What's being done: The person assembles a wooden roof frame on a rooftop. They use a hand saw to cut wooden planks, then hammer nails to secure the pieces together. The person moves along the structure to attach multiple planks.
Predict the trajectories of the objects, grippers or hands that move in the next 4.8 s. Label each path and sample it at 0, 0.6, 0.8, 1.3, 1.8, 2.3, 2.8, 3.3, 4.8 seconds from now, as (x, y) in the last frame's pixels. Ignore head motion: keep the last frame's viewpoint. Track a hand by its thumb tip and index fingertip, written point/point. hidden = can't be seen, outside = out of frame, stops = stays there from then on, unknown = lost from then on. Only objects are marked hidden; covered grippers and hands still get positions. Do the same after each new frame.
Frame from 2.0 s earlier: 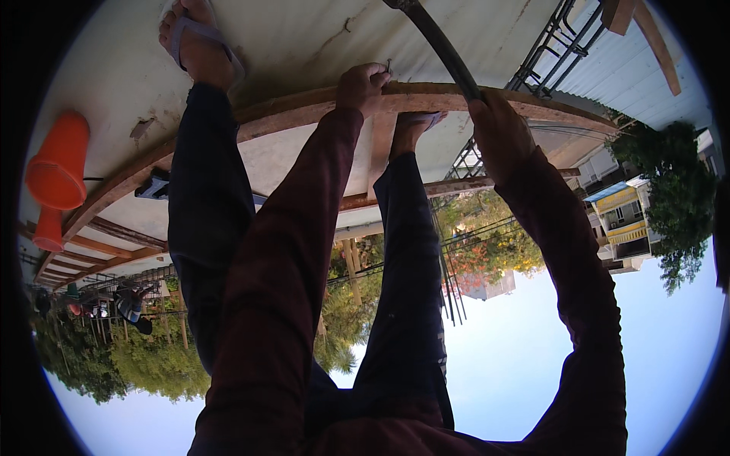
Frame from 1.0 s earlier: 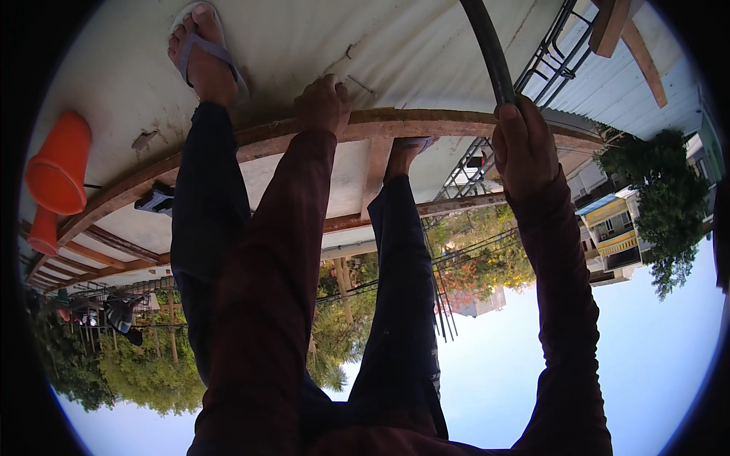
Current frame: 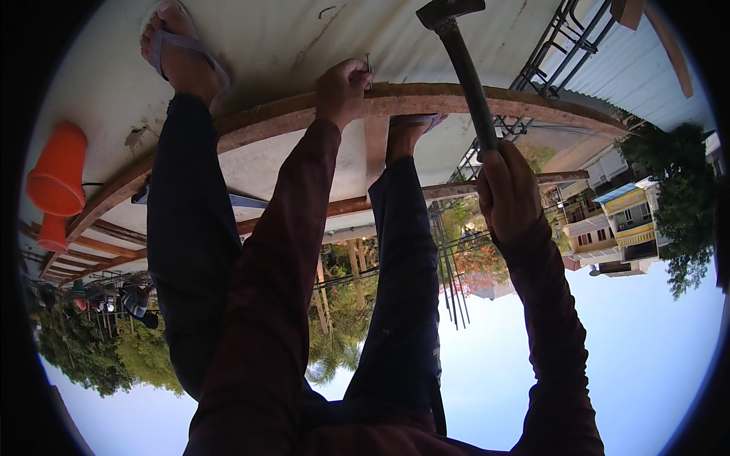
hatchet with dark metal handle: (464, 66) (420, 66) (430, 36) (415, 78) (417, 72) (423, 41) outside outside (421, 72)
left hand: (368, 73)/(368, 74) (376, 77)/(374, 75) (377, 76)/(373, 75) (378, 77)/(375, 78) (314, 76)/(301, 88) (312, 75)/(298, 84) (314, 77)/(299, 91) (314, 80)/(300, 97) (310, 80)/(300, 97)
right hand: (484, 159)/(487, 158) (464, 132)/(467, 126) (457, 108)/(463, 110) (460, 117)/(468, 120) (465, 114)/(468, 108) (473, 94)/(482, 102) (494, 63)/(492, 84) (494, 30)/(493, 53) (475, 122)/(478, 130)

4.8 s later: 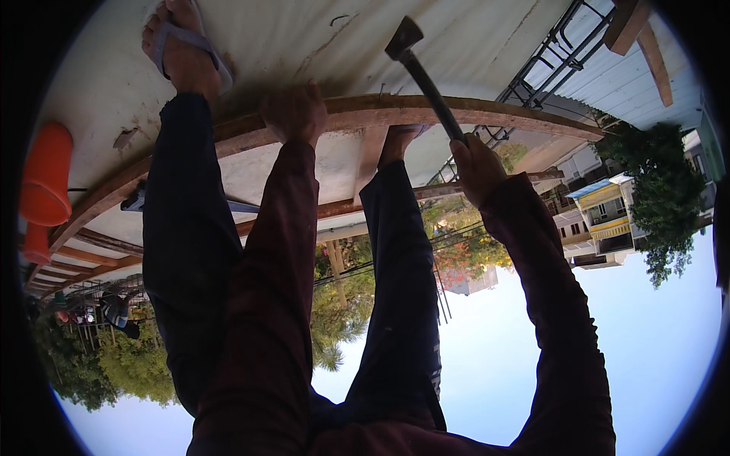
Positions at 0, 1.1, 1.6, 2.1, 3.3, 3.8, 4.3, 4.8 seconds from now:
hatchet with dark metal handle: (427, 87) (497, 40) (427, 82) (655, 83) (423, 102) (414, 115) (495, 46) (558, 28)
right hand: (477, 135)/(476, 140) (522, 89)/(503, 112) (449, 156)/(447, 146) (588, 91)/(545, 93) (453, 165)/(452, 159) (461, 153)/(466, 157) (533, 123)/(519, 132) (560, 100)/(539, 118)

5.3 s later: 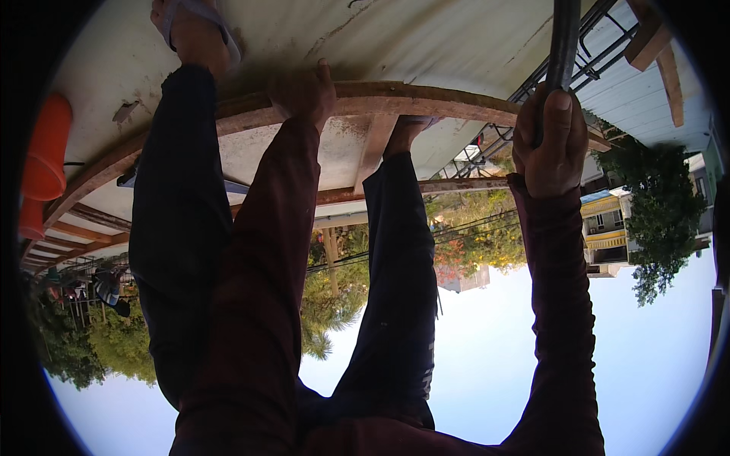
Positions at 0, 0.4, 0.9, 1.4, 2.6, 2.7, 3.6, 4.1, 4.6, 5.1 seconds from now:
hatchet with dark metal handle: (565, 36) (450, 61) (491, 124) (705, 144) hidden hidden (55, 298) (71, 282) (69, 261) hidden
left hand: (326, 64)/(306, 77) (326, 64)/(306, 68) (355, 14)/(345, 21) (94, 298)/(91, 262) (301, 377)/(304, 342) (277, 386)/(278, 353) unknown
right hand: (557, 97)/(530, 112) (469, 144)/(474, 141) (487, 197)/(493, 210) (649, 275)/(663, 279) unknown

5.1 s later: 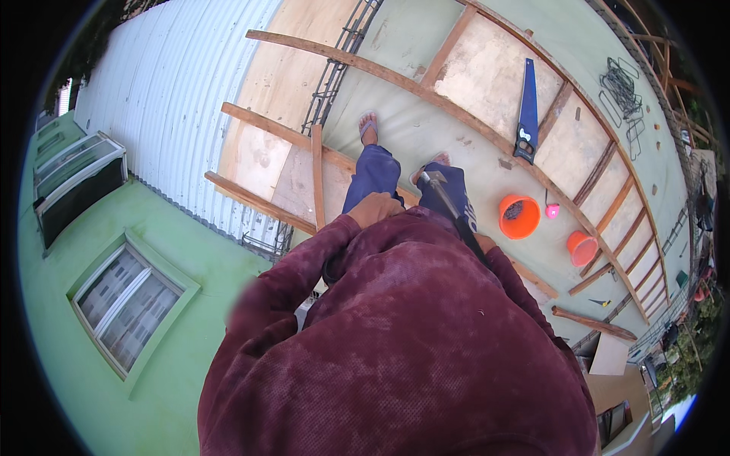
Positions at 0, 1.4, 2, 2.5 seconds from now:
hatchet with dark metal handle: (445, 203) (459, 183) (459, 146) (455, 148)
left hand: (399, 216)/(394, 217) (399, 79)/(399, 63) (398, 81)/(400, 73) (395, 75)/(395, 72)
right hand: (459, 242)/(460, 243) (442, 190)/(444, 187) (438, 156)/(442, 154) (450, 249)/(452, 263)

